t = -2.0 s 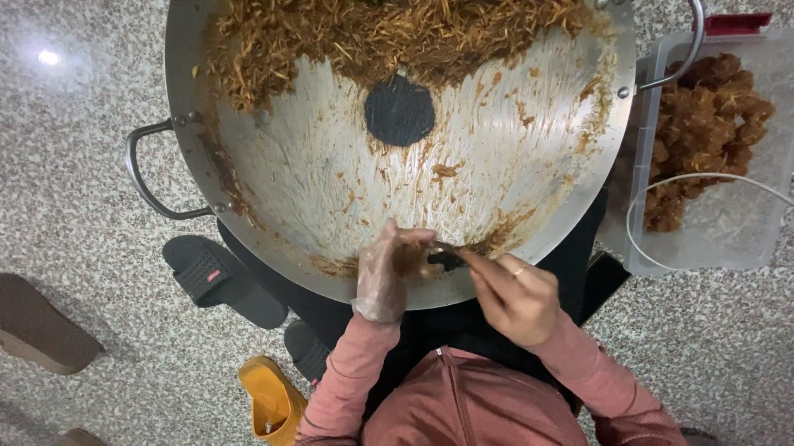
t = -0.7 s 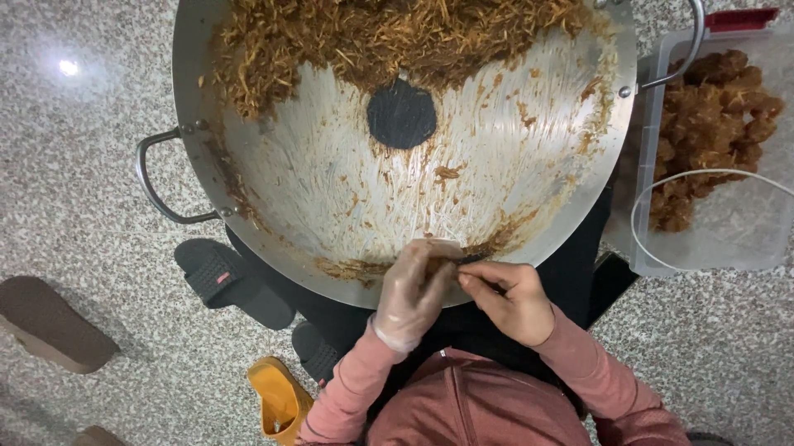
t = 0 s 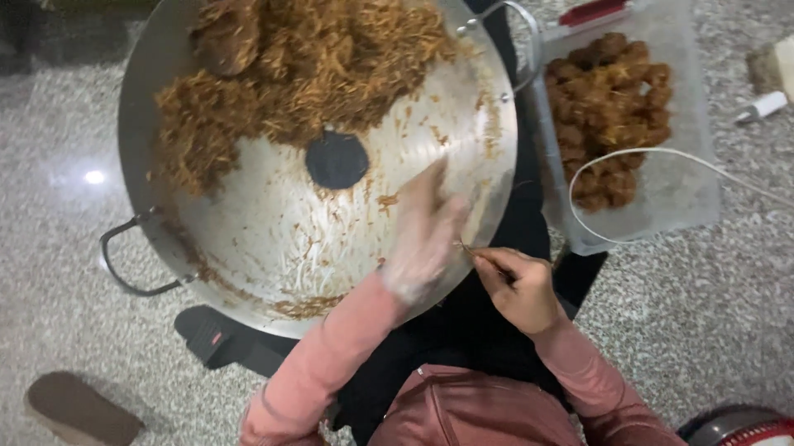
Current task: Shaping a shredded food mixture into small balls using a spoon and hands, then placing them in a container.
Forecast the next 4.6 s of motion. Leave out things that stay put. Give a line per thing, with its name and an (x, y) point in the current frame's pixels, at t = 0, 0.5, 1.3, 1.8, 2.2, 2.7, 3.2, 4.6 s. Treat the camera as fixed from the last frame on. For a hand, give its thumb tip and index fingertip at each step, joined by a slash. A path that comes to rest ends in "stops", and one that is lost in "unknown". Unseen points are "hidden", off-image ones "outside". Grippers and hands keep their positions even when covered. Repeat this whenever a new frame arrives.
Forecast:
small metal spoon: (466, 249) (464, 173) (407, 109) (399, 282) (420, 210) (423, 214) (422, 91) (412, 241)
brown shredded food ball: hidden hidden (397, 106) (371, 291) (337, 304) (334, 305) (329, 310) (331, 303)
left hand: (469, 203)/(450, 161) (397, 245)/(396, 213) (361, 297)/(353, 277) (383, 288)/(348, 263) (325, 285)/(346, 296) (328, 291)/(339, 279) (310, 286)/(337, 314) (301, 287)/(333, 281)
right hand: (482, 257)/(473, 256) (473, 186)/(473, 189) (432, 129)/(418, 118) (410, 286)/(400, 287) (437, 228)/(434, 220) (439, 217)/(443, 210) (459, 111)/(429, 92) (429, 246)/(420, 244)

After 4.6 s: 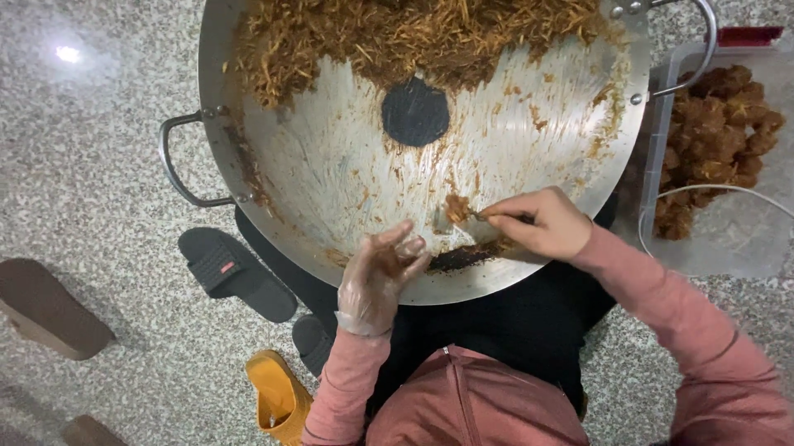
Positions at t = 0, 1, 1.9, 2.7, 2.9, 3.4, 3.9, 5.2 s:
small metal spoon: (479, 216) (549, 232) (510, 251) (510, 254) (509, 254) (509, 255) hidden (486, 83)
brown shredded food ball: (457, 208) hidden (423, 258) (420, 259) (421, 257) (412, 255) (574, 173) hidden
left hand: (364, 235)/(397, 237) (648, 195)/(637, 147) (404, 217)/(413, 269) (401, 215)/(423, 261) (404, 215)/(428, 250) (379, 211)/(413, 248) (530, 144)/(563, 141) (410, 232)/(422, 212)
right hand: (497, 224)/(486, 220) (558, 243)/(543, 234) (526, 266)/(515, 259) (527, 269)/(516, 263) (527, 269)/(517, 262) (526, 269)/(516, 261) (531, 260)/(522, 246) (498, 104)/(492, 94)

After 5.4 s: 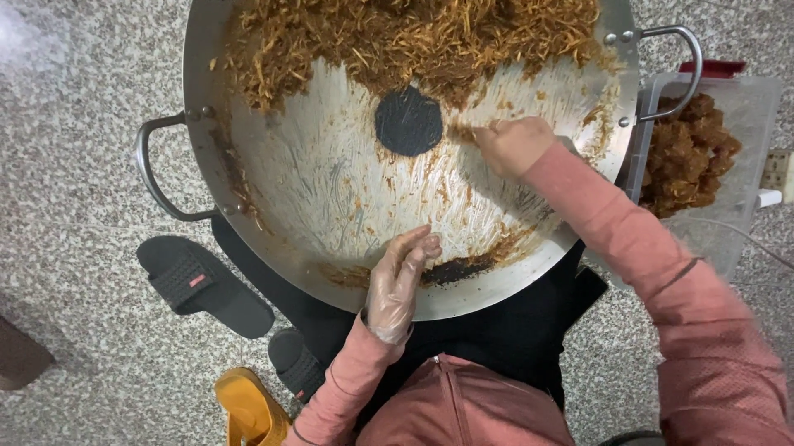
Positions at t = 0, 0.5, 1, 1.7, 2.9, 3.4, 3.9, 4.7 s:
small metal spoon: (474, 133) (481, 135) (461, 136) (458, 262) (498, 284) (499, 284) (503, 283) (539, 284)
brown shredded food ball: (460, 131) (470, 135) (447, 158) (444, 264) (436, 270) (434, 269) (445, 264) (699, 196)
left hand: (419, 250)/(429, 228) (422, 250)/(431, 228) (417, 252)/(424, 226) (455, 276)/(458, 259) (421, 238)/(443, 258) (429, 246)/(446, 231) (436, 248)/(451, 230) (678, 205)/(660, 160)
right hand: (491, 139)/(491, 134) (487, 151)/(492, 149) (481, 150)/(482, 149) (464, 262)/(463, 274) (520, 296)/(508, 294) (522, 293)/(509, 292) (523, 294)/(512, 292) (528, 281)/(519, 290)

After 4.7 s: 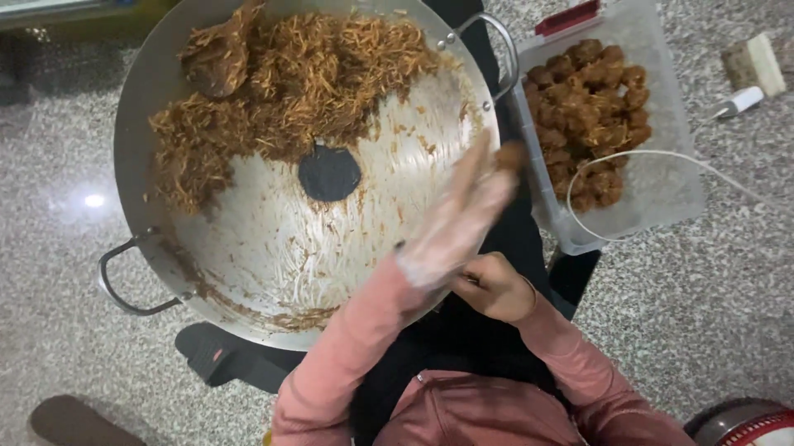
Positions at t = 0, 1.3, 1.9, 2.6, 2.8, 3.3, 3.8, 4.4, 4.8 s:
small metal spoon: (462, 275) (404, 191) (419, 282) (407, 290) (405, 281) (380, 296) (394, 298) (386, 291) (411, 311)
brown shredded food ball: hidden (396, 202) (392, 288) (378, 287) (360, 291) (365, 289) (366, 288) (371, 290) (347, 292)
left hand: (471, 174)/(484, 135) (338, 288)/(338, 263) (396, 312)/(368, 266) (395, 289)/(382, 260) (360, 278)/(364, 264) (321, 287)/(366, 261) (373, 291)/(371, 261) (359, 281)/(364, 262) (336, 277)/(361, 272)
right hand: (449, 275)/(445, 286) (419, 200)/(427, 199) (427, 276)/(421, 285) (417, 298)/(404, 293) (420, 298)/(408, 290) (395, 313)/(389, 303) (406, 325)/(411, 319) (398, 308)/(392, 296) (427, 321)/(418, 319)

